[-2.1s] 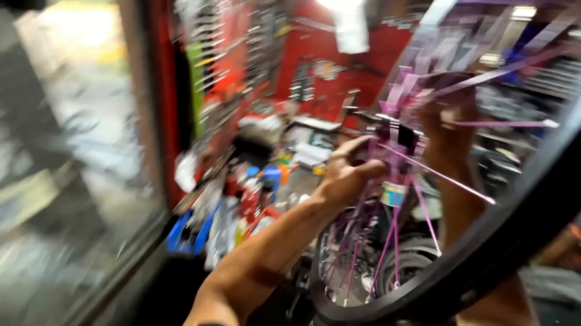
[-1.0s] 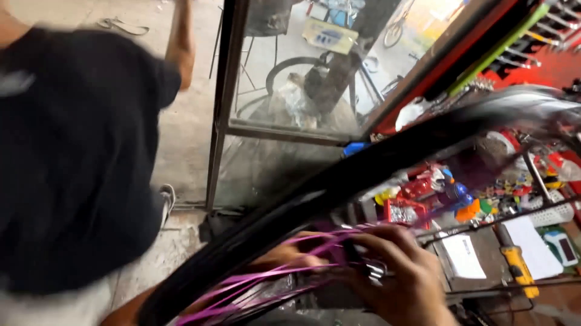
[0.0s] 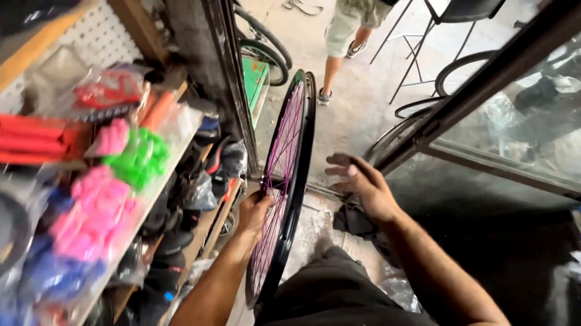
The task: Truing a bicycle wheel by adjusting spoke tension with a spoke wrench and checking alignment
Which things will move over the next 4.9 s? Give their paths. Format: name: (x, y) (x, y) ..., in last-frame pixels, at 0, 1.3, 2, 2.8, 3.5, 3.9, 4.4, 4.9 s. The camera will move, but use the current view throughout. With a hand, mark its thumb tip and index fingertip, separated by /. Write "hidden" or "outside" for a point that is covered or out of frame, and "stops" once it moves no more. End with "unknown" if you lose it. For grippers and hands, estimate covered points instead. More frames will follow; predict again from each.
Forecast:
black bicycle wheel with pink spokes: (280, 186) outside outside outside outside outside outside outside
left hand: (273, 202)/(273, 197) outside outside outside outside unknown
right hand: (348, 167)/(335, 156) outside outside outside outside outside outside outside

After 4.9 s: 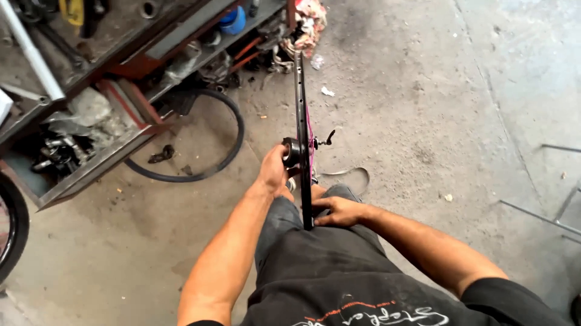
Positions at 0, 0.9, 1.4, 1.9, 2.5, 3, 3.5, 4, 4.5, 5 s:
black bicycle wheel with pink spokes: (305, 142) (320, 144) (306, 140) (295, 139) (302, 143) (290, 136) (293, 142) (287, 146) (279, 144) (277, 144)
roll of black tape: (290, 153) (293, 144) (294, 204) (280, 157) (292, 213) (280, 162) (289, 200) (280, 187) (282, 206) (276, 195)
left hand: (291, 148)/(296, 149) (298, 140)/(312, 143) (297, 203)/(301, 205) (280, 157)/(291, 160) (293, 209)/(298, 218) (281, 163)/(288, 167) (290, 199)/(296, 201) (288, 187)/(281, 176) (289, 205)/(290, 199) (280, 188)/(280, 175)
right hand: (315, 224)/(304, 209) (310, 218)/(304, 205) (322, 109)/(316, 113) (309, 219)/(300, 200) (299, 119)/(299, 113) (308, 218)/(297, 195) (298, 154)/(290, 145) (302, 165)/(295, 146) (291, 193)/(288, 191) (290, 188)/(290, 184)

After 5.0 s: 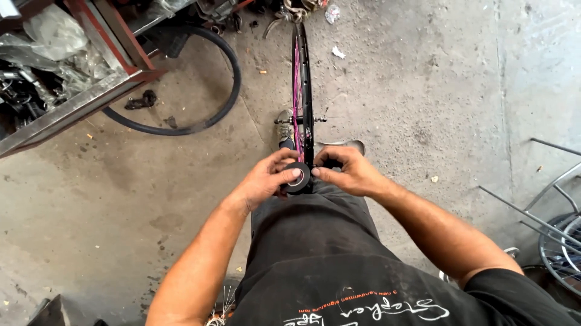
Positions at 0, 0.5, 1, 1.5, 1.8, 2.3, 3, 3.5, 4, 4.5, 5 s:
black bicycle wheel with pink spokes: (302, 120) (305, 113) (305, 116) (297, 116) (296, 115) (294, 113) (301, 111) (309, 111) (311, 115) (320, 116) (316, 115)
roll of black tape: (296, 177) (294, 139) (305, 162) (306, 152) (305, 154) (303, 155) (307, 152) (310, 149) (308, 177) (323, 90) (311, 181)
left hand: (300, 170)/(299, 153) (310, 145)/(299, 129) (316, 166)/(307, 145) (313, 155)/(303, 154) (311, 156)/(307, 148) (310, 158)/(304, 154) (308, 155)/(301, 149) (318, 149)/(305, 126) (314, 178)/(312, 160) (334, 105)/(322, 77) (319, 181)/(317, 165)
right hand: (314, 172)/(313, 168) (308, 128)/(310, 126) (308, 95)/(309, 92) (300, 96)/(300, 86) (296, 88)/(298, 86) (290, 97)/(294, 102) (297, 129)/(303, 126) (310, 60)/(313, 70) (312, 103)/(318, 91) (318, 68)/(322, 71) (308, 57)/(312, 62)

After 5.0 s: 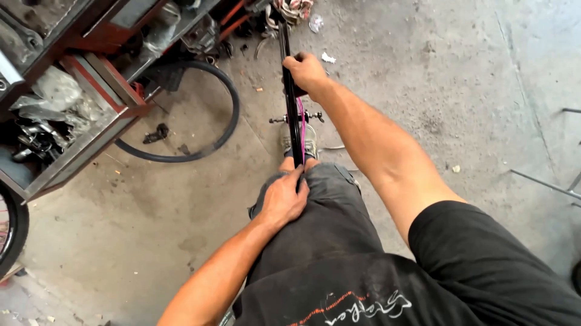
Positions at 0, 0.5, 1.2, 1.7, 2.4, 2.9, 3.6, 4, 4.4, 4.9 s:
black bicycle wheel with pink spokes: (294, 118) (293, 109) (292, 111) (298, 105) (300, 97) (289, 108) (291, 100) (291, 108) (285, 105) (281, 105)
roll of black tape: (300, 184) (297, 157) (302, 181) (299, 167) (296, 145) (296, 188) (290, 160) (275, 83) (286, 132) (284, 157)
left hand: (306, 182)/(304, 167) (300, 156)/(296, 150) (306, 178)/(301, 166) (307, 163)/(304, 151) (303, 153)/(294, 133) (302, 185)/(300, 171) (296, 162)/(292, 159) (282, 88)/(272, 76) (291, 131)/(286, 119) (289, 155)/(285, 138)
right hand: (276, 64)/(284, 67) (293, 131)/(296, 124) (281, 52)/(280, 64) (300, 143)/(301, 135) (298, 60)/(300, 57) (287, 48)/(283, 61) (293, 139)/(293, 133) (276, 56)/(278, 66) (276, 52)/(275, 66) (267, 57)/(271, 68)

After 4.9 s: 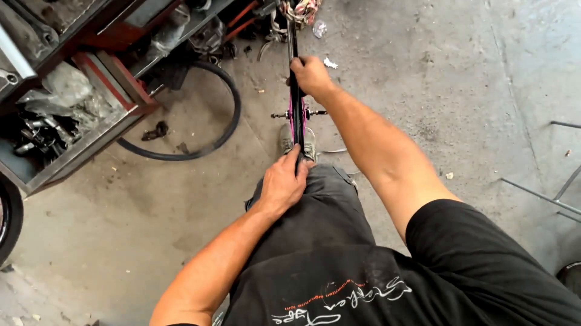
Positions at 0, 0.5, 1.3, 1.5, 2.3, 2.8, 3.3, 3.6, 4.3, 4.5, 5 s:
black bicycle wheel with pink spokes: (297, 113) (296, 113) (304, 117) (301, 117) (314, 125) (310, 113) (308, 110) (307, 105) (308, 107) (311, 95) (310, 114)
roll of black tape: (299, 164) (300, 162) (308, 176) (306, 185) (308, 186) (309, 186) (306, 177) (307, 172) (305, 136) (308, 165) (303, 179)
left hand: (304, 163)/(299, 146) (305, 161)/(302, 147) (317, 170)/(305, 158) (313, 182)/(310, 166) (317, 117)/(313, 105) (320, 182)/(314, 162) (310, 175)/(310, 159) (314, 172)/(313, 158) (315, 141)/(302, 118) (317, 172)/(312, 153) (309, 179)/(306, 165)
right hand: (285, 66)/(287, 77) (290, 85)/(297, 75) (297, 50)/(298, 63) (293, 52)/(293, 65) (309, 90)/(312, 103) (298, 53)/(307, 66) (303, 67)/(309, 71) (306, 150)/(309, 142) (304, 48)/(306, 67) (312, 39)/(312, 55) (311, 55)/(307, 68)

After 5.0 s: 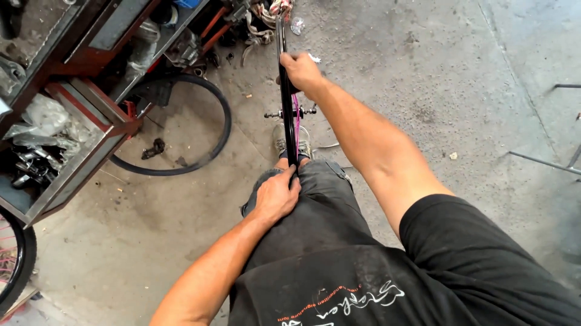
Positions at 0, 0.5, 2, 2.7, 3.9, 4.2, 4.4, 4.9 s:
black bicycle wheel with pink spokes: (290, 113) (295, 110) (283, 108) (292, 121) (274, 109) (277, 107) (279, 106) (274, 109)
roll of black tape: (292, 180) (295, 171) (289, 169) (286, 93) (283, 178) (285, 177) (288, 174) (252, 83)
left hand: (297, 179)/(295, 166) (299, 170)/(297, 165) (294, 170)/(290, 159) (294, 100)/(287, 94) (290, 178)/(289, 164) (290, 175)/(290, 162) (292, 174)/(291, 165) (262, 94)/(255, 64)
right hand: (283, 54)/(281, 67) (293, 149)/(297, 143) (270, 42)/(272, 56) (282, 72)/(284, 82) (267, 78)/(273, 68) (280, 139)/(283, 133) (282, 145)/(285, 133) (260, 56)/(260, 57)

